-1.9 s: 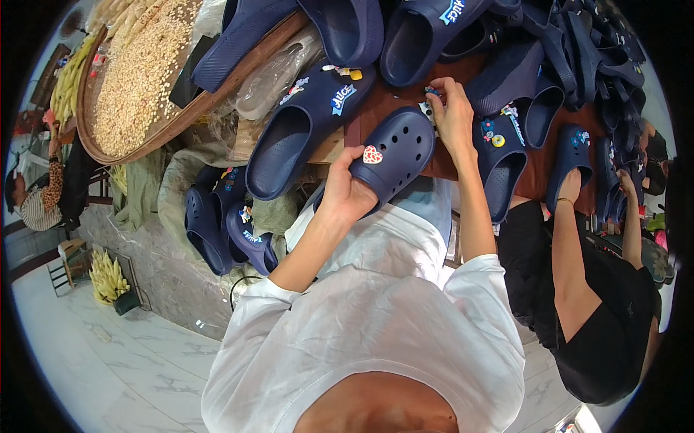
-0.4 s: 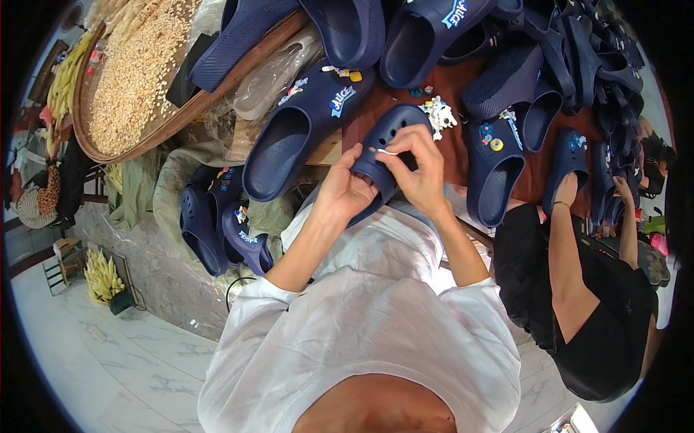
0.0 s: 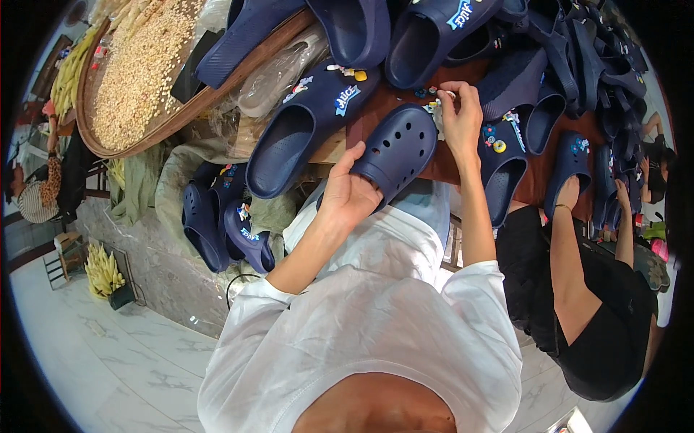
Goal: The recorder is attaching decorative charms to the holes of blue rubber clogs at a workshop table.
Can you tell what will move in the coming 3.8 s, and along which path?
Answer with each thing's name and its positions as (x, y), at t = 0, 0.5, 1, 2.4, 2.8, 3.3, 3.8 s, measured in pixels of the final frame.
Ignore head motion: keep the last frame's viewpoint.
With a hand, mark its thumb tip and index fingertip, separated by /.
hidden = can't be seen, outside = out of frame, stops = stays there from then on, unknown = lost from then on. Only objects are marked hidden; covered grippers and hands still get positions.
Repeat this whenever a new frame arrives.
navy rubber clog: (393, 154) (383, 168) (183, 257) (258, 206) (265, 225) stops
navy rubber clog: (432, 35) (432, 35) (432, 35) (432, 35) (432, 35) (441, 22) (438, 30)
left hand: (362, 143)/(380, 144) (397, 175)/(403, 155) (185, 268)/(189, 227) (263, 194)/(267, 198) (221, 182)/(209, 172) (323, 163)/(327, 143) (321, 143)/(329, 119)
right hand: (444, 92)/(448, 87) (454, 134)/(456, 118) (399, 164)/(392, 144) (409, 169)/(407, 160) (432, 99)/(448, 83) (414, 58)/(449, 48) (423, 65)/(448, 53)

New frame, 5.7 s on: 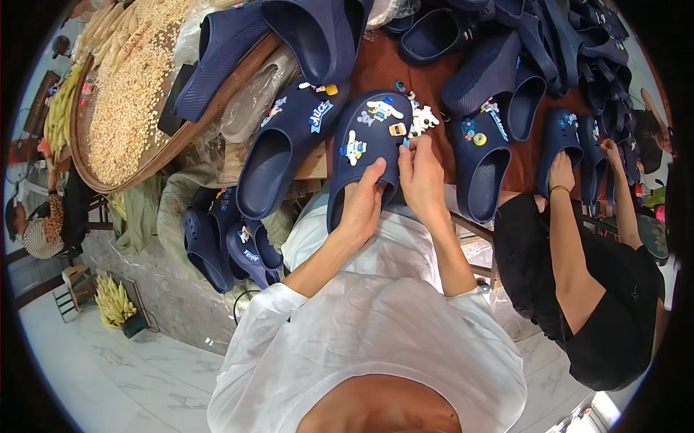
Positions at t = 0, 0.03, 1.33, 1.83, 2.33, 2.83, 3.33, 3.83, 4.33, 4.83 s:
navy rubber clog: (367, 154) (366, 154) (358, 161) (349, 167) (337, 162) (347, 169) (355, 176) (350, 177) (357, 171) (354, 164)
blue Alice banner charm: (407, 143) (407, 143) (400, 96) (400, 96) (400, 96) hidden hidden hidden hidden hidden
white cartoon dog charm: (352, 148) (352, 149) (344, 160) (343, 160) (358, 157) (405, 100) (393, 100) (395, 95) stops
small grey mouse charm: (365, 118) (365, 118) (363, 129) (366, 130) (366, 130) (366, 130) (368, 145) (372, 139) (401, 97) hidden
white cartoon dog charm: (384, 109) (384, 110) (375, 118) (376, 122) (385, 120) (382, 127) (386, 141) (388, 137) (391, 134) (380, 122)
small orange and white cup charm: (398, 129) (398, 129) hidden hidden hidden (388, 150) (388, 166) (391, 162) (393, 158) (386, 143)
left hand: (380, 161)/(381, 152) (380, 160)/(380, 152) (334, 165)/(359, 156) (333, 170)/(358, 163) (327, 173)/(359, 159) (316, 171)/(345, 158) (344, 180)/(355, 163) (330, 168)/(356, 146) (335, 165)/(357, 144) (345, 167)/(357, 141)
right hand: (400, 147)/(410, 149) (402, 147)/(410, 148) (362, 158)/(363, 144) (363, 170)/(365, 151) (348, 171)/(372, 146) (413, 105)/(410, 98) (401, 109)/(400, 95) (368, 146)/(373, 133) (401, 97)/(406, 94) (390, 123)/(398, 104)

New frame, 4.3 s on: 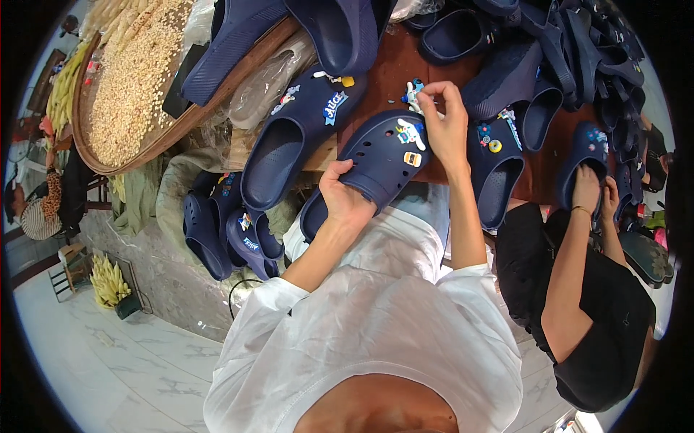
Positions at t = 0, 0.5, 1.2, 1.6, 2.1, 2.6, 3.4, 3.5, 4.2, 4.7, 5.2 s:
navy rubber clog: (371, 168) (369, 161) (365, 159) (366, 159) (374, 158) (366, 157) (374, 155) (373, 153) (369, 163) (384, 159) (160, 295)
white cartoon dog charm: (410, 133) (399, 119) (403, 117) (399, 127) (432, 97) (427, 102) hidden hidden hidden hidden hidden
small orange and white cup charm: (412, 159) (406, 144) hidden hidden (403, 146) (404, 144) (424, 147) hidden hidden hidden (385, 106)
left hand: (348, 159)/(371, 139) (359, 163)/(372, 136) (359, 164)/(376, 133) (358, 163)/(373, 131) (352, 168)/(361, 142) (380, 169)/(384, 158) (372, 165)/(382, 152) (371, 165)/(379, 150) (390, 179)/(390, 160) (380, 224)/(388, 196) (180, 260)/(180, 259)
right hand: (422, 96)/(426, 93) (408, 121)/(418, 102) (392, 121)/(412, 108) (389, 126)/(403, 120) (428, 102)/(433, 97) (389, 147)/(418, 141) (429, 137)/(428, 140) (439, 138)/(434, 142) (436, 125)/(438, 113) (438, 168)/(452, 149) (370, 195)/(369, 179)

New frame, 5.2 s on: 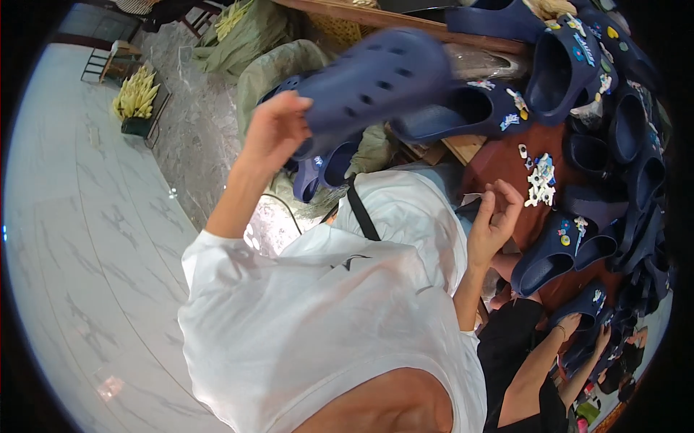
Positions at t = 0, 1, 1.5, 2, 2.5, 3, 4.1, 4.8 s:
navy rubber clog: (363, 89) (336, 128) (403, 126) stops
navy rubber clog: hidden (646, 168) (646, 168) (646, 168) (646, 168) (646, 174) (526, 186) (490, 184)
blue Alice banner charm: hidden hidden hidden hidden hidden hidden (533, 157) (503, 169)
round yellow charm: hidden hidden hidden hidden hidden hidden (528, 165) (497, 179)
round pink and white charm: hidden hidden hidden hidden hidden hidden (549, 138) (522, 153)
blue Alice banner charm: hidden hidden hidden hidden hidden hidden (540, 131) (515, 142)
left hand: (304, 101)/(304, 101) (320, 135)/(320, 138) (328, 117)/(326, 103) (510, 178)/(526, 175) (584, 146)/(579, 143) (608, 131)/(598, 129) (482, 172)/(505, 145) (446, 166)/(473, 151)
right hand: (491, 195)/(500, 184) (488, 197)/(488, 191) (498, 188)/(499, 182) (547, 180)/(550, 176) (621, 186)/(618, 203) (631, 194)/(623, 199) (459, 253)/(487, 247) (522, 169)/(529, 158)

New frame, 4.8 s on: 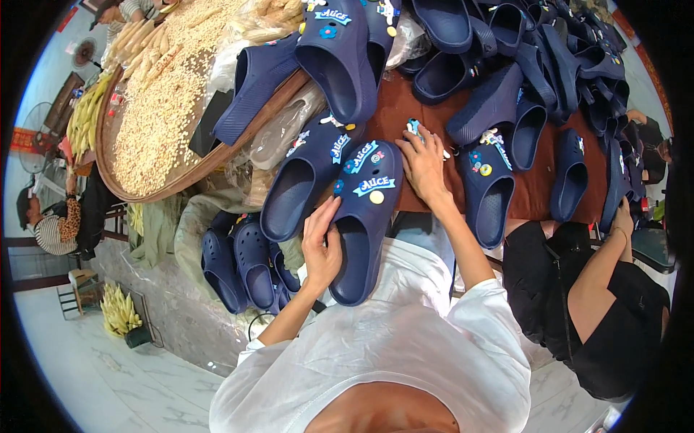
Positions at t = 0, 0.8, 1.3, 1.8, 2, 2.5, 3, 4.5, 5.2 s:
navy rubber clog: (363, 216) (365, 218) (376, 198) (376, 188) (373, 183) (376, 182) (368, 183) (376, 185) (379, 189)
blue Alice banner charm: (374, 185) (385, 193) (403, 172) (408, 173) (410, 176) hidden hidden hidden hidden
round yellow charm: (376, 197) (388, 205) (406, 183) (405, 184) (405, 184) (404, 184) (408, 181) hidden (417, 181)
blue flower charm: (350, 166) (356, 169) (377, 147) (382, 144) (385, 147) (381, 145) hidden hidden hidden
round pink and white charm: (377, 156) (387, 164) (406, 147) (412, 146) (414, 151) (409, 148) (411, 148) (411, 148) (406, 147)
blue Alice banner charm: (363, 155) (372, 160) (392, 142) (399, 140) (401, 143) (397, 142) (396, 143) (398, 143) (390, 144)
left hand: (331, 228)/(337, 200) (335, 234)/(346, 208) (349, 207)/(367, 182) (392, 227)/(390, 207) (385, 182)/(393, 182) (378, 174)/(388, 171) (385, 176)/(388, 174) stops
right hand: (402, 155)/(399, 141) (394, 149)/(387, 137) (414, 158)/(415, 149) (397, 175)/(406, 166) (393, 174)/(410, 171) (408, 152)/(421, 167) (399, 174)/(417, 176) (401, 179)/(418, 188) (420, 173)/(416, 182)

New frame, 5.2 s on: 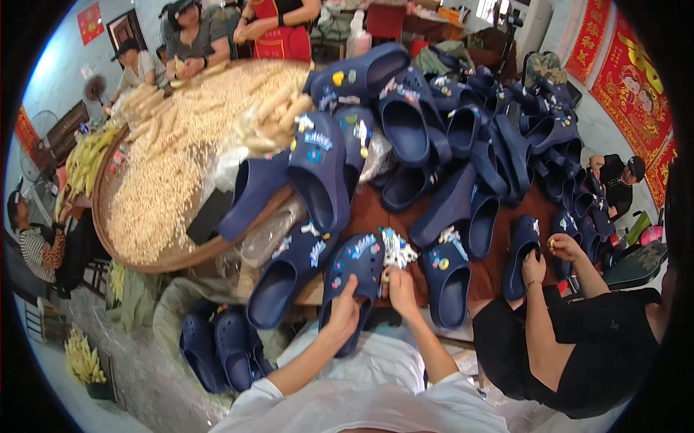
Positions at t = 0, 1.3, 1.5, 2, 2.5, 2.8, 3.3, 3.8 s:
navy rubber clog: (352, 284) (348, 295) (346, 298) (347, 296) (352, 294) stops
blue flower charm: hidden (354, 257) (352, 258) (353, 258) (383, 229) hidden hidden hidden
round pink and white charm: (375, 248) hidden hidden hidden (379, 256) (383, 254) (389, 245) (395, 237)
left hand: (355, 275)/(359, 273) (369, 291)/(369, 280) (368, 289)/(369, 279) (365, 290)/(366, 274) (367, 289)/(370, 277) (367, 288)/(373, 278) (368, 286)/(373, 278) (365, 282)/(369, 279)
right hand: (388, 269)/(385, 277) (359, 263)/(359, 246) (352, 265)/(353, 251) (354, 260)/(359, 254) (387, 240)/(392, 231) (373, 255)/(392, 248) (379, 250)/(386, 248) (397, 240)/(397, 239)

